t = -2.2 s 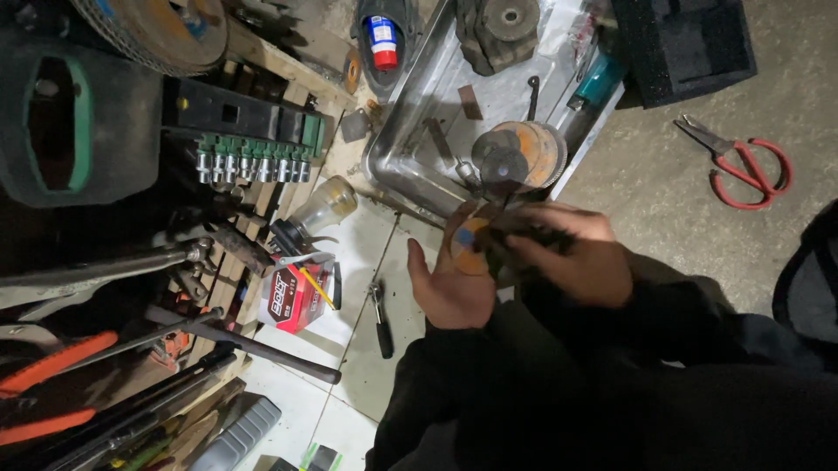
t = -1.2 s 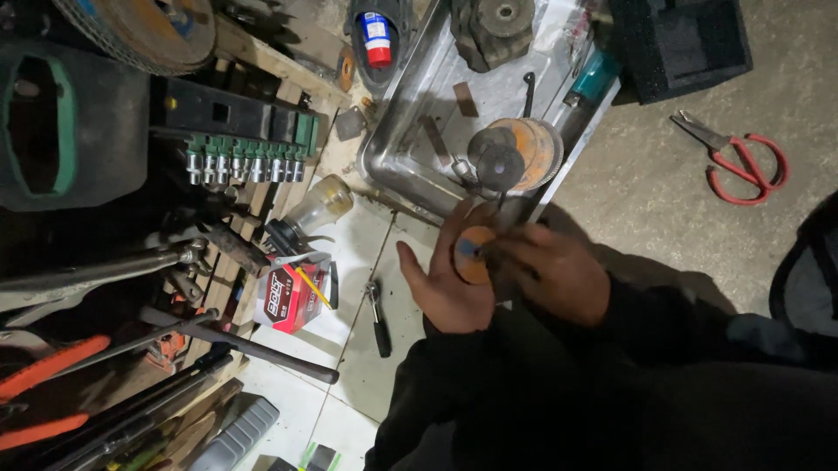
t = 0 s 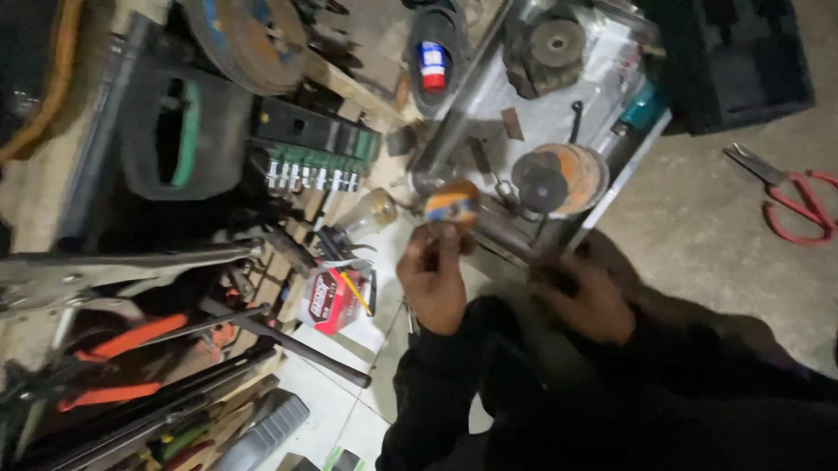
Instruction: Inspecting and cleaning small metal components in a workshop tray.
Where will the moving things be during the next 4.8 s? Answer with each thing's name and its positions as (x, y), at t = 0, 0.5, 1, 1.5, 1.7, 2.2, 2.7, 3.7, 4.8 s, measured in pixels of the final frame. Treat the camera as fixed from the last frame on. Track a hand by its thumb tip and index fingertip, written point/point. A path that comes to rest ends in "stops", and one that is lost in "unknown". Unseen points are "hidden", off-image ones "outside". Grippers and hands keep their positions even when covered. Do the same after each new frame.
orange and blue cutting disc: (452, 209) (291, 48) (275, 43) (297, 49) stops
orange cutting disc with dark back: (543, 190) (543, 190) (543, 190) (543, 190) (543, 190) (545, 200) (561, 248) (568, 265) (568, 257)
small dark cleaning brush: (557, 279) (546, 308) (548, 314) (544, 315) (547, 316) (549, 321) (603, 252) (611, 249) (609, 257)
left hand: (449, 228)/(457, 230) (302, 83)/(278, 75) (280, 68)/(248, 59) (367, 113)/(341, 108) (528, 196)/(516, 171) (548, 230)/(539, 160) (566, 277)/(555, 216) (572, 297)/(558, 235) (575, 277)/(563, 232)
right hand: (538, 290)/(539, 266) (536, 321)/(529, 296) (534, 325)/(530, 306) (531, 327)/(529, 307) (532, 328)/(532, 306) (535, 330)/(528, 310) (577, 256)/(581, 247) (581, 255)/(588, 242) (581, 257)/(573, 245)

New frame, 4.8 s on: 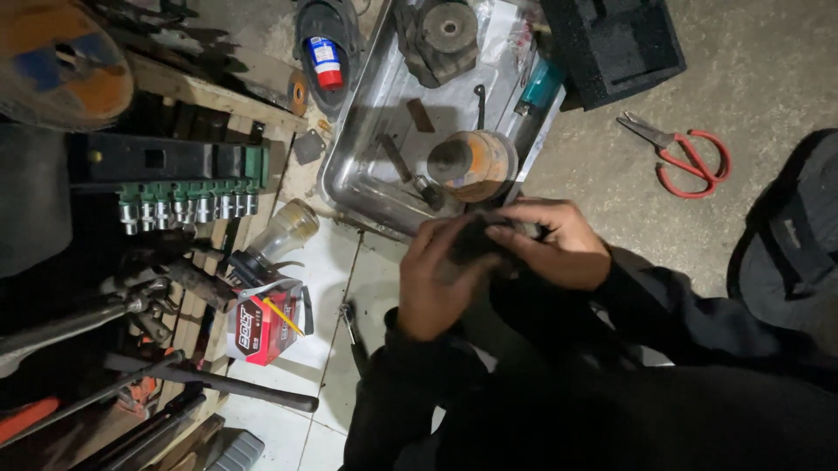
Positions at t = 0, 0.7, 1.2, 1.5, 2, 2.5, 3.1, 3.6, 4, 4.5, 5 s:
orange cutting disc with dark back: (477, 241) (469, 242) (465, 241) (462, 249) (463, 249) (452, 242) (448, 238) (446, 241) (445, 245) (448, 261) hidden
small dark cleaning brush: (524, 230) (519, 236) (510, 234) (506, 236) (506, 230) (508, 210) (506, 247) (516, 217) (499, 258) (477, 278) (480, 278)
left hand: (491, 259)/(470, 214) (452, 249)/(448, 254) (448, 248)/(446, 257) (464, 254)/(463, 256) (479, 263)/(479, 261) (451, 248)/(457, 244) (442, 252)/(453, 240) (438, 253)/(448, 239) (423, 240)/(427, 211) (392, 245)/(462, 229) (403, 252)/(473, 230)
right hand: (496, 236)/(488, 223) (491, 236)/(476, 224) (487, 235)/(483, 216) (483, 246)/(473, 234) (483, 236)/(467, 219) (494, 216)/(482, 191) (482, 256)/(484, 233) (499, 225)/(500, 204) (480, 269)/(476, 243) (459, 298)/(451, 282) (455, 280)/(454, 260)

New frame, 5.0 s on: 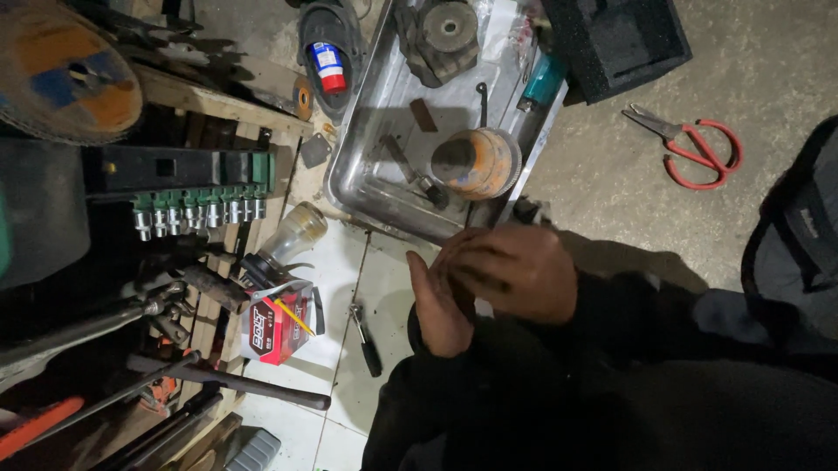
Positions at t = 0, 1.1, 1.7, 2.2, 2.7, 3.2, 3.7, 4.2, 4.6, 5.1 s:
orange cutting disc with dark back: hidden (454, 272) (446, 267) (453, 268) (444, 267) (452, 263) (454, 268) (446, 272) (440, 272) (435, 273)
small dark cleaning brush: (483, 276) (480, 260) (478, 285) (499, 258) (482, 288) (477, 298) (472, 300) (474, 290) (485, 290) (489, 264)
left hand: (407, 251)/(477, 228) (408, 252)/(457, 224) (387, 253)/(443, 233) (367, 264)/(439, 232) (372, 264)/(436, 215) (381, 257)/(455, 215) (381, 260)/(460, 214) (371, 263)/(445, 220) (365, 264)/(435, 225) (358, 270)/(424, 233)
right hand: (458, 278)/(456, 258) (464, 272)/(457, 250) (469, 305)/(455, 273) (470, 274)/(480, 247) (465, 297)/(459, 279) (464, 307)/(454, 295) (458, 307)/(446, 294) (469, 299)/(454, 286) (472, 302)/(460, 282) (478, 274)/(467, 254)

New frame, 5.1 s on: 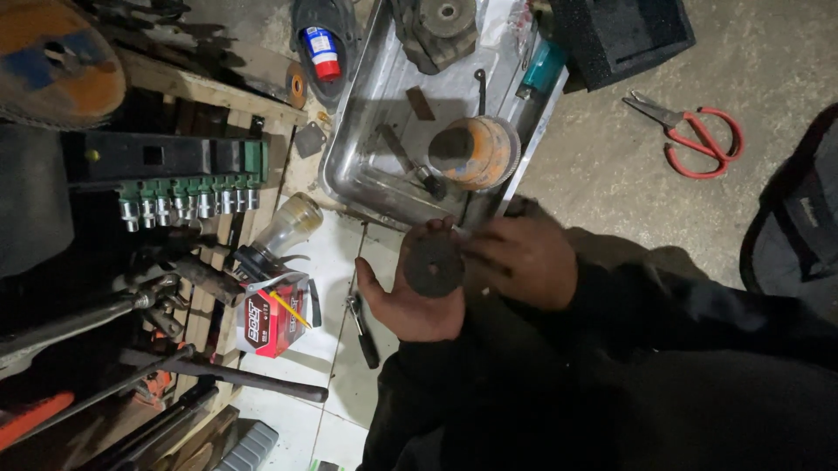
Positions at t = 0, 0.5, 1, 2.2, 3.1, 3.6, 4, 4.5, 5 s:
orange cutting disc with dark back: (433, 267) (439, 266) (446, 264) (436, 266) (334, 196) (70, 79) (48, 67) stops
small dark cleaning brush: (487, 258) (483, 265) (465, 294) (472, 286) (473, 300) (476, 307) stops
left hand: (355, 264)/(422, 227) (354, 266)/(425, 218) (366, 261)/(445, 218) (365, 254)/(420, 224) (316, 208)/(330, 200) (63, 115)/(31, 88) (64, 113)/(42, 121) (442, 178)/(432, 152) (443, 195)/(438, 165)
right hand: (476, 268)/(465, 247) (470, 278)/(462, 258) (455, 318)/(444, 305) (463, 301)/(453, 275) (458, 310)/(455, 300) (458, 320)/(459, 311) (457, 319)/(457, 309) (459, 325)/(462, 312) (461, 325)/(459, 310)

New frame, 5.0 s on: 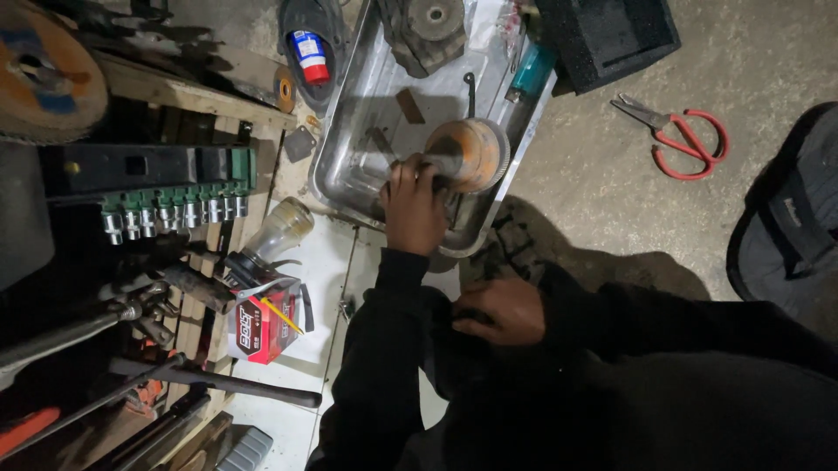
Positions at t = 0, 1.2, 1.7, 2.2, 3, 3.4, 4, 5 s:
small worn orange and blue disc: (439, 158) hidden hidden hidden (433, 254) (437, 252) (448, 250) (439, 251)
small dark cleaning brush: (474, 315) (472, 271) (468, 282) (476, 259) (470, 281) (473, 282) (475, 251) (483, 261)
left hand: (439, 198)/(434, 169) (401, 235)/(465, 208) (397, 245)/(475, 229) (395, 247)/(459, 218) (393, 247)/(422, 222) (395, 248)/(426, 222) (426, 240)/(462, 215) (384, 249)/(441, 209)
right hand: (460, 329)/(457, 314) (454, 277)/(445, 255) (455, 288)/(447, 265) (462, 255)/(458, 241) (458, 288)/(455, 273) (458, 288)/(458, 271) (459, 250)/(453, 231) (462, 263)/(458, 238)

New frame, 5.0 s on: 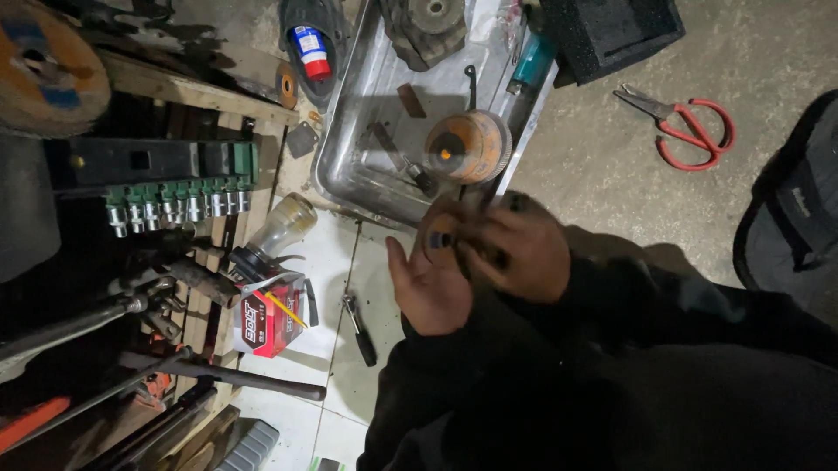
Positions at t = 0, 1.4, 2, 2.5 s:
small worn orange and blue disc: (443, 241) (439, 260) (435, 263) (441, 268)
small dark cleaning brush: (486, 251) (487, 248) (476, 266) (469, 268)
left hand: (387, 239)/(444, 199) (377, 253)/(435, 218) (378, 251)/(434, 219) (401, 238)/(463, 216)
right hand: (465, 253)/(461, 228) (474, 256)/(456, 235) (463, 275)/(452, 255) (454, 266)/(444, 251)

